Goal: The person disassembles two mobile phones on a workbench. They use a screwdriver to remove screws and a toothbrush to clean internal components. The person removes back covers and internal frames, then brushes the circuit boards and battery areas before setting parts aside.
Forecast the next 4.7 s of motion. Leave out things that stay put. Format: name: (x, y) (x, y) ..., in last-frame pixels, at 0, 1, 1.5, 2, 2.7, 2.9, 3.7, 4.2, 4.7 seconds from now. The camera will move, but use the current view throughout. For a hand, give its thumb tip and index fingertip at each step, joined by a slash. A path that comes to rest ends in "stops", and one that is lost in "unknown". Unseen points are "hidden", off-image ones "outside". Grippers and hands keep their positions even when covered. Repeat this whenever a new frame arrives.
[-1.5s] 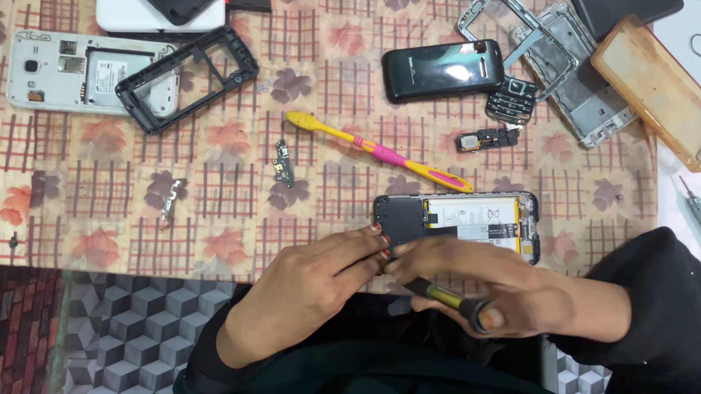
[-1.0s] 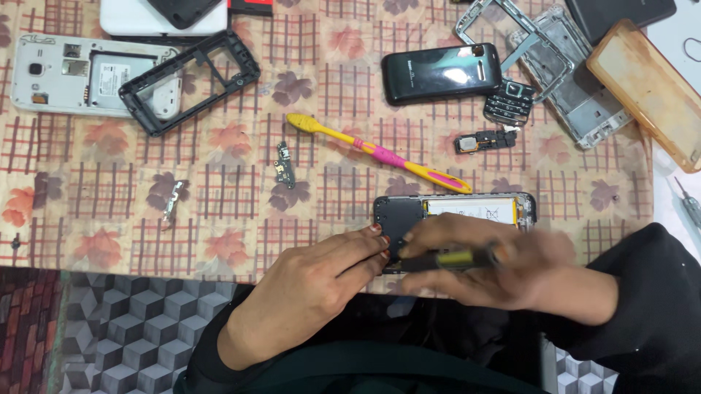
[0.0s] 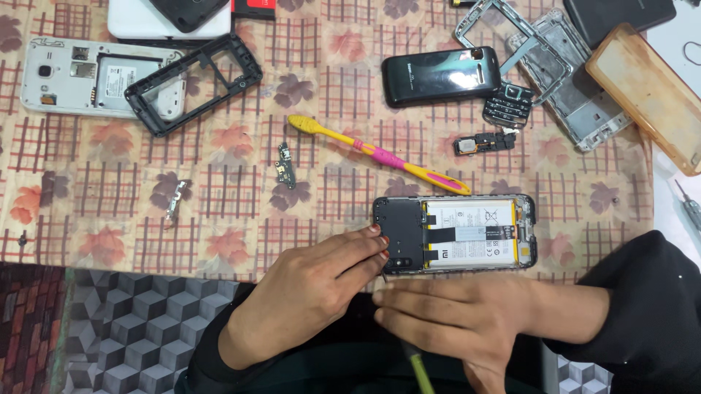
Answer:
green and black screwdriver: (416, 361) (500, 144) (472, 174) (521, 146) (477, 203) (467, 234) (485, 262) (490, 254) (472, 236)
opened smartphone with white battery: (455, 233) (450, 232) (376, 211) (369, 209) (369, 209) (354, 217) stops
small dark circuit board: (285, 166) (285, 166) (285, 166) (335, 193) (396, 226) (410, 233) (431, 251) (430, 249) (428, 246)
left hand: (363, 272)/(377, 258) (409, 286)/(401, 218) (325, 257)/(309, 204) (254, 179)/(269, 156) (387, 256)/(394, 239) (395, 259)/(402, 241) (421, 277)/(412, 256) (421, 277)/(411, 248) (415, 269)/(414, 246)
right hand: (479, 391)/(398, 312) (500, 162)/(517, 109) (475, 179)/(460, 169) (511, 155)/(501, 137) (472, 203)/(433, 180) (459, 232)/(425, 213) (471, 250)/(446, 241) (461, 244)/(443, 233) (448, 242)/(431, 220)

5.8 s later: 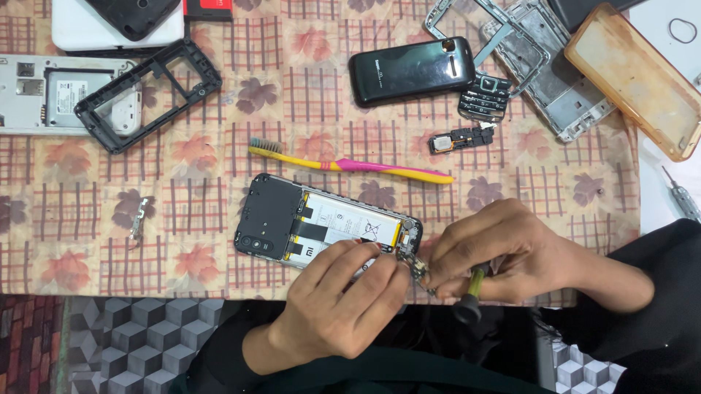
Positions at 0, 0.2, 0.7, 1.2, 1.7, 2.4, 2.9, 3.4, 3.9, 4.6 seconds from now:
green and black screwdriver: (476, 281) (467, 281) (461, 280) (449, 270) (442, 312) (444, 291) (455, 292) (460, 283) (454, 289) (459, 298)
small dark circuit board: (417, 269) (413, 260) (411, 262) (409, 270) (416, 261) (408, 251) (407, 252) stops
left hand: (399, 275)/(399, 265) (396, 268)/(397, 258) (395, 269)/(393, 259) (392, 268)/(389, 265) (395, 272)/(395, 253) (383, 269)/(390, 238) (388, 270)/(395, 241) (401, 290)/(404, 260) (409, 306)/(406, 265) (404, 301)/(401, 268)
right hand: (449, 294)/(435, 279) (450, 296)/(433, 285) (441, 282)/(426, 272) (433, 281)/(418, 254) (436, 285)/(426, 267) (425, 278)/(423, 256) (423, 267)/(427, 251) (428, 254)/(421, 241) (436, 255)/(411, 238) (442, 258)/(416, 244)

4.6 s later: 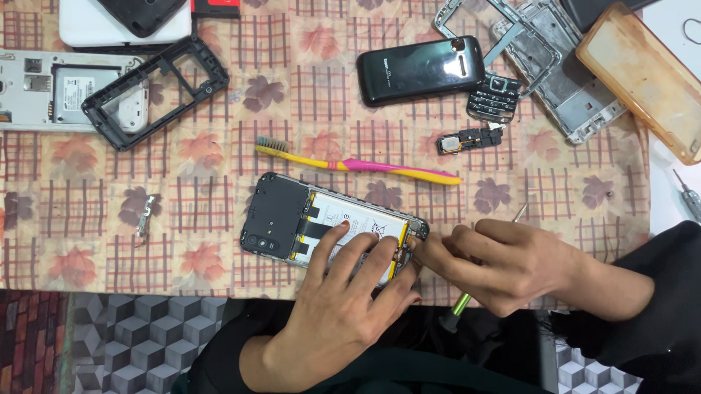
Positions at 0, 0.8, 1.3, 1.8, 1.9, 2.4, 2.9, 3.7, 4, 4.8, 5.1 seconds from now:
green and black screwdriver: (466, 297) (508, 232) (501, 186) (492, 198) (492, 201) (488, 211) (479, 290) (473, 291) (468, 294) (474, 291) (473, 290)
small black speaker module: (469, 140) (469, 140) (465, 145) (466, 152) (466, 151) (466, 157) (472, 153) stops
left hand: (410, 298)/(408, 265) (413, 302)/(411, 266) (416, 303)/(410, 273) (427, 321)/(423, 260) (429, 321)/(424, 258) (419, 298)/(414, 243) (413, 288)/(399, 248) (410, 290)/(401, 266) (412, 290)/(400, 264) (418, 288)/(394, 245) (422, 291)/(399, 240)
right hand: (448, 256)/(423, 242) (478, 186)/(466, 172) (489, 168)/(478, 131) (483, 189)/(477, 131) (485, 191)/(473, 129) (486, 191)/(470, 152) (439, 257)/(429, 243) (443, 253)/(422, 234) (445, 255)/(418, 236) (447, 250)/(422, 228) (444, 248)/(418, 232)

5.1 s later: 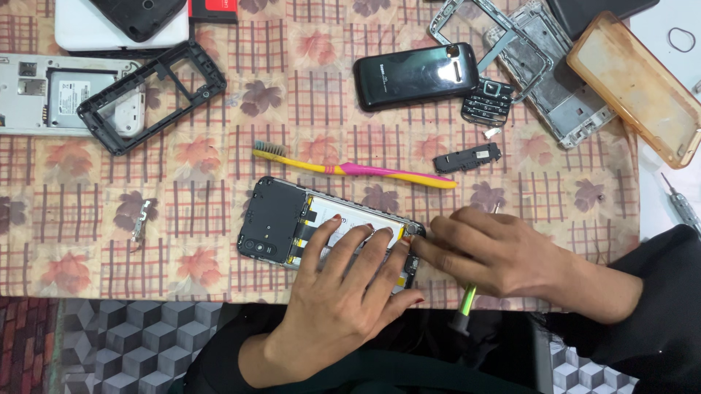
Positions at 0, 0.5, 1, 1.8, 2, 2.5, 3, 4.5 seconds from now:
green and black screwdriver: (470, 294) (481, 299) (483, 291) (469, 323) (467, 323) (467, 323) (468, 321) (485, 290)
left hand: (420, 296)/(398, 245) (412, 289)/(397, 245) (396, 261)/(400, 244) (390, 258)/(396, 239) (389, 259)/(397, 241) (386, 261)/(392, 247) (384, 270)/(384, 263) (381, 263)/(403, 235)
right hand: (442, 254)/(416, 238) (438, 267)/(427, 244) (453, 255)/(442, 237) (420, 290)/(417, 272) (418, 289)/(415, 273) (419, 290)/(415, 276) (420, 292)/(418, 276) (441, 250)/(434, 244)

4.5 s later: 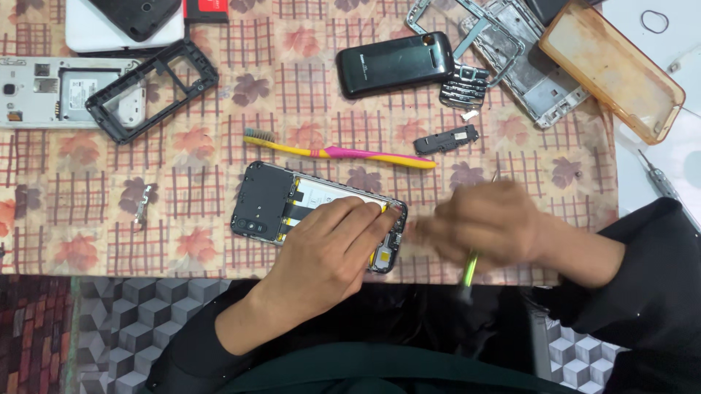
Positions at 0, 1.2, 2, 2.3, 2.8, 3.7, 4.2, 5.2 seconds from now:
green and black screwdriver: (471, 266) (479, 167) (524, 161) (510, 156) (462, 237) (420, 230) (420, 233) (420, 259)
small black speaker module: (446, 140) (443, 141) (471, 122) (466, 134) (409, 240) (398, 232) (397, 228) (397, 226)
left hand: (370, 244)/(389, 216) (396, 259)/(385, 225) (386, 260)/(386, 230) (386, 257)/(385, 228) (403, 252)/(393, 238) (393, 277)/(380, 267) (391, 274)/(380, 264) (367, 264)/(365, 245)
right hand: (428, 229)/(421, 224) (457, 162)/(447, 128) (504, 139)/(479, 124) (482, 145)/(473, 127) (447, 248)/(428, 233) (415, 243)/(405, 221) (413, 253)/(396, 225) (427, 249)/(405, 243)

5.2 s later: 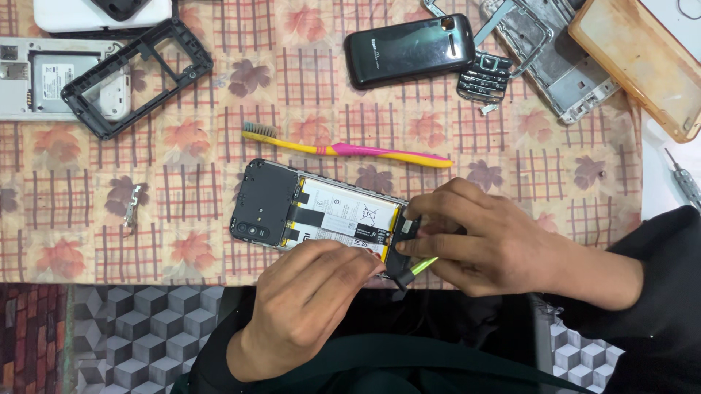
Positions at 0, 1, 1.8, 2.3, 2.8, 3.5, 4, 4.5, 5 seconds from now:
green and black screwdriver: (424, 264) (516, 231) (505, 242) (503, 242) (507, 242) (479, 265) (479, 268) (479, 279) (481, 287)
left hand: (369, 271)/(367, 253) (391, 258)/(401, 223) (398, 259)/(405, 227) (402, 256)/(407, 228) (401, 273)/(404, 228) (376, 262)/(392, 246) stops
right hand: (431, 252)/(408, 247) (484, 268)/(498, 204) (484, 280)/(492, 222) (479, 281)/(486, 227) (486, 285)/(483, 224) (455, 304)/(450, 241) (450, 307)/(444, 245) (449, 316)/(449, 259) (446, 316)/(451, 267)

